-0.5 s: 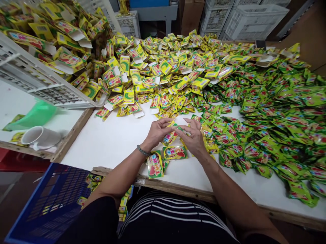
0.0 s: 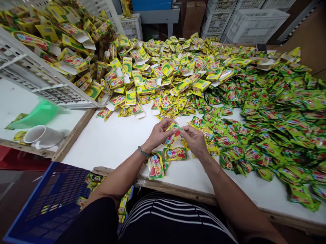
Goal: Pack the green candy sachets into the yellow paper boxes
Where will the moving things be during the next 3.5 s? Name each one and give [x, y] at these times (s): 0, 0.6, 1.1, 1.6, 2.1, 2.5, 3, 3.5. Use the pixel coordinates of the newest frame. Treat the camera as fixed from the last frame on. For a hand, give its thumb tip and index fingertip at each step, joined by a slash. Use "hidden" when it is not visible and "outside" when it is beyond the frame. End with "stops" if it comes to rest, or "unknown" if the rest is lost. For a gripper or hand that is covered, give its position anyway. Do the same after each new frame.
yellow paper candy box: [172, 135] [177, 133] [174, 134] [171, 132] [171, 134] [176, 154] [187, 171] [165, 161]
stack of yellow candy boxes: [156, 165] [156, 165] [156, 165] [156, 165] [156, 165] [156, 165] [159, 172] [152, 171]
left hand: [179, 130]/[176, 125] [179, 129]/[174, 124] [176, 125]/[175, 124] [173, 123]/[172, 123] [174, 124]/[173, 125] [169, 159]/[171, 149] [162, 171]/[156, 159] [160, 164]/[151, 145]
right hand: [179, 131]/[179, 129] [184, 127]/[182, 123] [182, 128]/[180, 125] [182, 131]/[177, 127] [176, 133]/[174, 123] [176, 154]/[173, 141] [183, 162]/[183, 166] [165, 159]/[168, 151]

